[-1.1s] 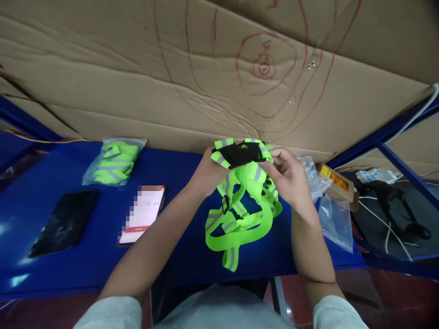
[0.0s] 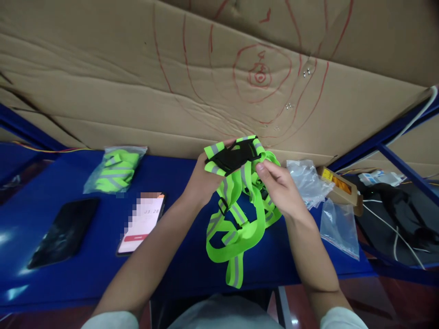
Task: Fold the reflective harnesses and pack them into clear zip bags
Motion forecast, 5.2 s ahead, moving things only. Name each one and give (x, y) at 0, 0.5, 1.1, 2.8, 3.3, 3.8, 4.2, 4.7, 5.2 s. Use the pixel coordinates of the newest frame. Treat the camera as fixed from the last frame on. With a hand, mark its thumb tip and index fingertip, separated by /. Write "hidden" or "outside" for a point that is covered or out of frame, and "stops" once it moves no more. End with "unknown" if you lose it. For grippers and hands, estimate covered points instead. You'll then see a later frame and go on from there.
neon green reflective harness: (237, 196) (242, 198) (245, 200) (246, 202) (250, 209) (243, 204) (242, 201) (244, 209) (244, 209)
left hand: (245, 165)/(239, 141) (251, 168)/(247, 147) (253, 173)/(251, 154) (266, 176)/(265, 161) (247, 197)/(250, 141) (241, 162)/(241, 158) (235, 152)/(236, 143) (253, 186)/(245, 138) (246, 200)/(252, 176)
right hand: (256, 165)/(258, 181) (259, 165)/(275, 183) (260, 172)/(254, 162) (270, 195)/(276, 145) (269, 174)/(261, 167) (266, 176)/(258, 154) (272, 158)/(262, 144) (252, 185)/(263, 175) (275, 169)/(275, 171)

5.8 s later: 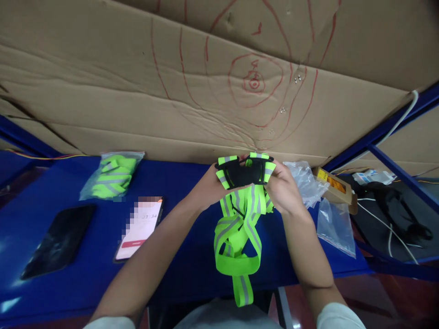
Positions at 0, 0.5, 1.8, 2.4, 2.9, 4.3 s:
neon green reflective harness: (241, 212) (238, 213) (234, 195) (244, 193) (236, 189) (245, 188)
left hand: (255, 188)/(252, 161) (249, 177)/(243, 159) (250, 175)/(249, 165) (245, 181)/(266, 182) (246, 168)/(245, 155) (249, 179)/(242, 155)
right hand: (250, 172)/(242, 157) (250, 178)/(247, 162) (253, 183)/(250, 157) (261, 171)/(261, 156) (264, 186)/(262, 145) (248, 166)/(252, 146)

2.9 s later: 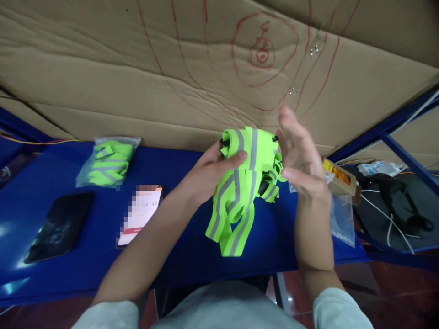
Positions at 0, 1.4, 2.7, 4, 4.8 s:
neon green reflective harness: (240, 178) (249, 177) (191, 136) (244, 175) (246, 173)
left hand: (251, 155)/(250, 141) (255, 167)/(247, 141) (189, 117)/(191, 110) (258, 169)/(244, 141) (250, 165)/(248, 150)
right hand: (272, 175)/(272, 128) (254, 153)/(258, 130) (225, 180)/(232, 188) (250, 153)/(249, 151) (247, 152)/(251, 140)

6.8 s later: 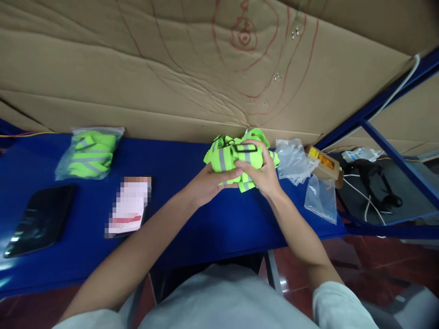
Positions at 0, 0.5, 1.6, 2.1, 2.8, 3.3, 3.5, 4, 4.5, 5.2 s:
neon green reflective harness: (237, 157) (236, 200) (229, 191) (229, 193) (249, 187) (320, 227) (314, 224) (269, 224) (275, 228) (255, 199)
clear zip bag: hidden hidden hidden hidden hidden (295, 159) (304, 169) (189, 184) (206, 200) (210, 201)
left hand: (244, 171)/(244, 158) (224, 194)/(241, 188) (234, 219)/(229, 170) (233, 199)/(227, 187) (228, 187)/(228, 174) (296, 178)/(299, 175) (301, 187)/(300, 190) (196, 208)/(195, 192) (218, 229)/(239, 191) (233, 222)/(239, 182)
right hand: (236, 164)/(244, 145) (243, 199)/(240, 192) (226, 192)/(228, 173) (224, 193)/(227, 183) (247, 187)/(251, 174) (324, 221)/(328, 217) (318, 219)/(319, 213) (272, 218)/(271, 202) (276, 221)/(279, 213) (255, 193)/(261, 186)

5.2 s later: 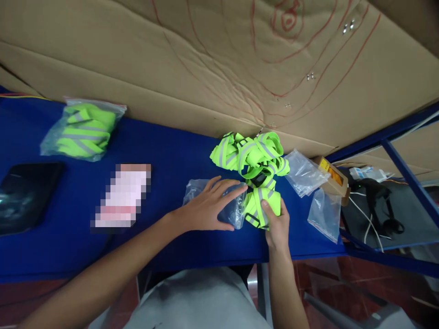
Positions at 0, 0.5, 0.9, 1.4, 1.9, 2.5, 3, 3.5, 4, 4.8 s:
neon green reflective harness: (261, 206) (253, 203) (261, 218) (237, 226) (227, 221) (253, 214) (260, 206) (273, 186) (258, 181) (253, 183)
clear zip bag: (214, 202) (208, 202) (204, 201) (200, 211) (199, 212) (217, 222) (221, 207) (216, 190) (209, 189) (207, 188)
left hand: (234, 228)/(248, 186) (235, 229)/(245, 183) (233, 227)/(235, 171) (224, 230)/(237, 174) (221, 221)/(235, 170) (224, 230)/(233, 168) (223, 212)/(243, 183) (215, 209)/(228, 169) (232, 206)/(239, 169) (236, 207)/(241, 168)
right hand: (263, 200)/(268, 192) (253, 199)/(261, 190) (258, 220)/(260, 202) (236, 236)/(225, 217) (224, 234)/(216, 215) (251, 225)/(246, 209) (262, 212)/(261, 192) (276, 183)/(276, 171) (259, 175)/(264, 167) (254, 176)/(258, 169)

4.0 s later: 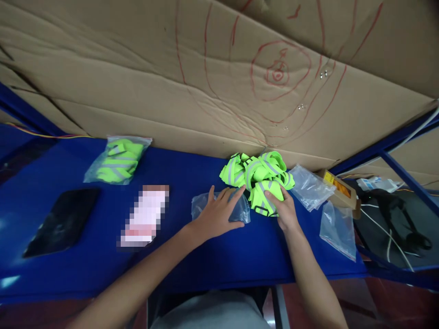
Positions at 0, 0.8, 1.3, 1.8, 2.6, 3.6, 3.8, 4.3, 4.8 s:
neon green reflective harness: (265, 197) (260, 200) (253, 205) (249, 209) (246, 219) (246, 214) (244, 214) (241, 210) (245, 215)
clear zip bag: (221, 207) (219, 206) (214, 208) (211, 211) (208, 217) (205, 212) (204, 210) (205, 205) (208, 209)
left hand: (243, 223)/(246, 188) (246, 224)/(249, 186) (247, 223)/(248, 185) (244, 226)/(248, 189) (243, 236)/(251, 197) (237, 238)/(251, 198) (239, 229)/(251, 197) (240, 223)/(249, 195) (240, 227)/(255, 198)
right hand: (266, 192)/(270, 183) (261, 193)/(264, 186) (255, 200)/(261, 195) (246, 209)/(248, 191) (247, 213)/(245, 206) (243, 209)/(243, 198) (239, 212)/(240, 199) (237, 222)/(237, 202) (240, 220)/(243, 205)

